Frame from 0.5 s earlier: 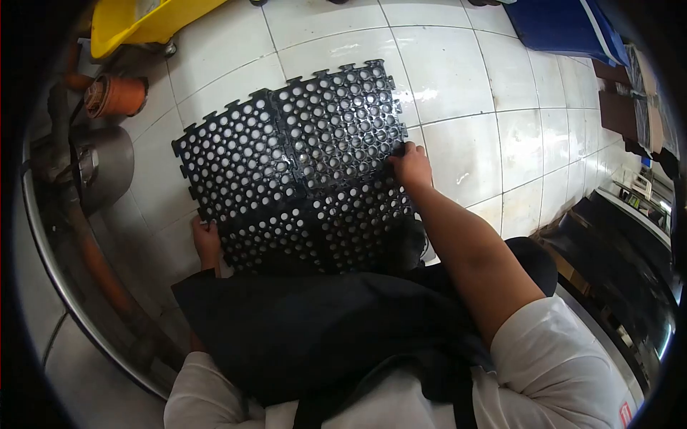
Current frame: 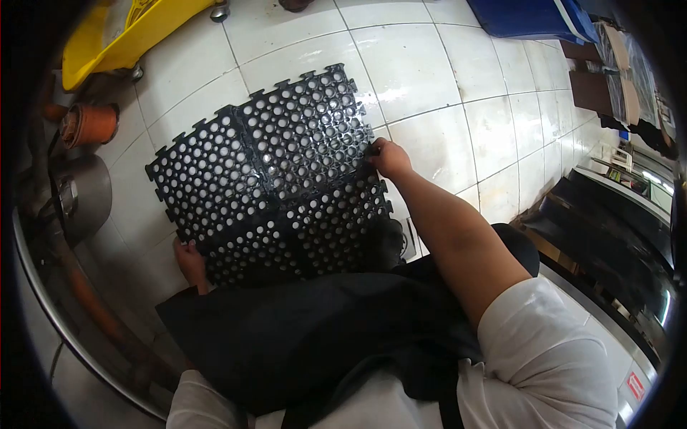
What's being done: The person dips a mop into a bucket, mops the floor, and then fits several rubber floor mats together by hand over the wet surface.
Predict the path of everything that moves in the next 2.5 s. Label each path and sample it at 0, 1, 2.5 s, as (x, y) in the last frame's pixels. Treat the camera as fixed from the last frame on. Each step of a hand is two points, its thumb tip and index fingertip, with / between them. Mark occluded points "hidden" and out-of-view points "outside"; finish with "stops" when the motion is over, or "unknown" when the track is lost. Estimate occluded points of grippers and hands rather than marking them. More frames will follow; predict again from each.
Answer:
left hand: (190, 238)/(180, 231) (190, 241)/(182, 236) (241, 227)/(212, 220)
right hand: (367, 158)/(375, 146) (360, 159)/(368, 148) (249, 214)/(260, 211)

